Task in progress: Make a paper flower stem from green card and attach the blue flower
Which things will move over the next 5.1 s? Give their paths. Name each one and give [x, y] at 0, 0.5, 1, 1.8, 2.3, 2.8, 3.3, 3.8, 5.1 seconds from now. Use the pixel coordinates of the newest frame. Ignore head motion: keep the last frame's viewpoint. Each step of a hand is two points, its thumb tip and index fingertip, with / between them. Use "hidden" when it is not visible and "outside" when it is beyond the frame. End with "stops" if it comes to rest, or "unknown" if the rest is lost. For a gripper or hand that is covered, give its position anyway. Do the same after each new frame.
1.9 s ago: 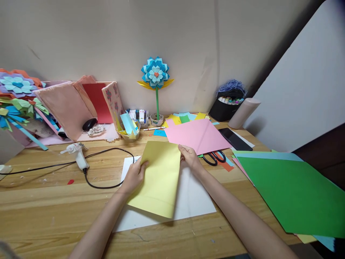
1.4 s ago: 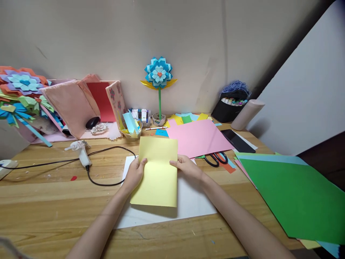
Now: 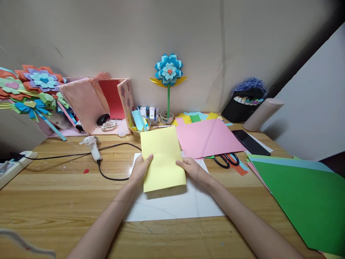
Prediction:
folded yellow paper: [162, 160] [165, 150] [163, 150] [171, 139] [176, 141] [169, 140] [177, 154] [174, 151] [185, 171]
left hand: [155, 155]/[155, 153] [158, 160]/[158, 155] [157, 159]/[155, 154] [165, 160]/[168, 167] [171, 167]/[168, 170] [166, 163]/[161, 165] [159, 169]/[157, 170] [151, 151]/[153, 151] [165, 160]/[171, 157]
right hand: [176, 161]/[171, 165] [177, 161]/[171, 166] [176, 170]/[172, 175] [168, 170]/[163, 172] [169, 169]/[168, 171] [190, 150]/[191, 155] [205, 141]/[201, 140] [203, 159]/[204, 162] [202, 145]/[202, 152]

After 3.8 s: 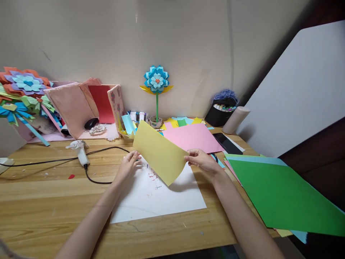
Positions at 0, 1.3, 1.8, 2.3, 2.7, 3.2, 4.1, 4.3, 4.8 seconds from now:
folded yellow paper: [161, 153] [172, 171] [173, 173] [174, 172] [176, 165] [186, 166] [195, 163] [171, 169] [162, 168]
left hand: [139, 153]/[142, 153] [154, 162]/[159, 159] [161, 154]/[164, 147] [162, 154]/[163, 146] [165, 161]/[163, 150] [164, 160]/[163, 150] [163, 156]/[167, 153] [160, 160]/[164, 156] [154, 157]/[159, 155]
right hand: [184, 158]/[186, 161] [186, 147]/[187, 153] [188, 153]/[192, 159] unknown

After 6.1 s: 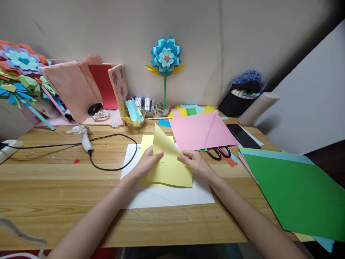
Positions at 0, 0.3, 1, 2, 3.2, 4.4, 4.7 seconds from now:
folded yellow paper: [168, 161] [168, 160] [178, 165] [172, 167] [166, 153] [170, 164] [167, 165]
left hand: [166, 152]/[166, 148] [164, 151]/[164, 148] [182, 151]/[183, 153] [175, 150]/[177, 150] [168, 138]/[170, 139] [148, 142]/[144, 143] [148, 158]/[143, 164]
right hand: [178, 157]/[179, 163] [181, 161]/[180, 168] [187, 123]/[182, 125] [186, 113]/[183, 118] [175, 128]/[171, 135] [190, 149]/[191, 154] [189, 141]/[186, 147]

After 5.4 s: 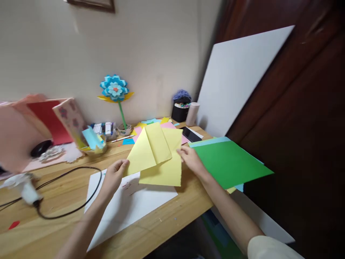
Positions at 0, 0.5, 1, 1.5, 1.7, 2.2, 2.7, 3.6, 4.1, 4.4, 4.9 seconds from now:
folded yellow paper: [150, 149] [193, 146] [134, 143] [108, 146] [104, 147] [97, 145] [115, 148] [119, 151] [121, 151] [122, 152] [111, 163]
yellow half sheet with torn edge: [166, 164] [227, 156] [224, 162] stops
black scissors: hidden hidden [172, 153] [174, 150] [179, 148] [133, 159] [131, 174] [135, 173] [135, 172] [137, 172] [124, 179]
left hand: [130, 162]/[132, 166] [179, 153]/[179, 153] [126, 159]/[126, 161] [98, 165]/[101, 166] [93, 166]/[97, 168] [83, 166]/[88, 167] [100, 168]/[104, 167] [103, 167]/[108, 167] [106, 167]/[110, 167] [110, 168]/[113, 170] [103, 167]/[107, 168]
right hand: [177, 151]/[179, 156] [242, 155]/[246, 153] [175, 152]/[176, 148] [179, 152]/[182, 150] [190, 149]/[188, 146] [135, 164]/[137, 163] [139, 170]/[136, 179] [137, 170]/[140, 179] [137, 170]/[140, 178] [136, 171]/[141, 176] [126, 173]/[129, 187]

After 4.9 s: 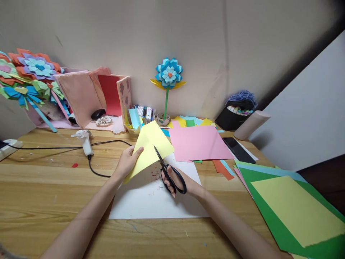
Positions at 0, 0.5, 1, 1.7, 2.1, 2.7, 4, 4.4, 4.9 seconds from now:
folded yellow paper: [150, 147] [150, 148] [152, 150] [150, 155] [156, 160] [150, 168] [149, 178] [149, 180] [156, 173]
black scissors: [169, 173] [164, 174] [165, 173] [168, 175] [170, 172] [166, 177] [162, 176] [166, 169] [190, 149]
left hand: [145, 148]/[146, 150] [143, 148]/[145, 150] [145, 149]/[147, 156] [146, 151]/[146, 159] [154, 156]/[154, 164] [148, 150]/[151, 158] [152, 153]/[153, 163] [152, 153]/[153, 163] [145, 153]/[146, 155]
right hand: [167, 166]/[164, 179] [160, 169]/[162, 177] [159, 170]/[163, 176] [169, 165]/[162, 181] [168, 164]/[167, 179] [162, 172]/[164, 181] [158, 169]/[159, 180] [161, 163]/[163, 171] [187, 152]/[190, 150]

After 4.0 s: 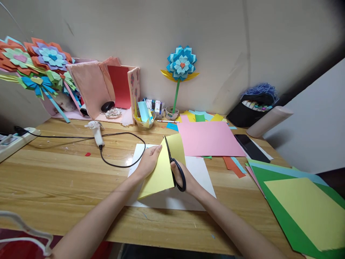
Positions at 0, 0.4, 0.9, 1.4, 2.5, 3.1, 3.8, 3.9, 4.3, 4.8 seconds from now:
folded yellow paper: [160, 170] [160, 171] [165, 165] [173, 153] [146, 130] [143, 129] [139, 130] [139, 130] [141, 132] [144, 133]
black scissors: [175, 168] [178, 162] [201, 144] [207, 148] [200, 149] [174, 173] [171, 174] [171, 174] stops
left hand: [163, 145]/[164, 155] [163, 145]/[164, 156] [155, 145]/[155, 147] [180, 165]/[176, 158] [164, 147]/[160, 149] [161, 145]/[157, 148] [158, 144]/[154, 148] [158, 144]/[154, 148] [160, 146]/[154, 148] [163, 147]/[157, 147]
right hand: [170, 161]/[170, 172] [172, 155]/[173, 164] [197, 146]/[200, 144] [181, 154]/[185, 159] [192, 150]/[192, 152] [177, 166]/[164, 177] [168, 171]/[166, 176] [169, 170]/[166, 176] [169, 169]/[165, 175] [169, 167]/[167, 174]

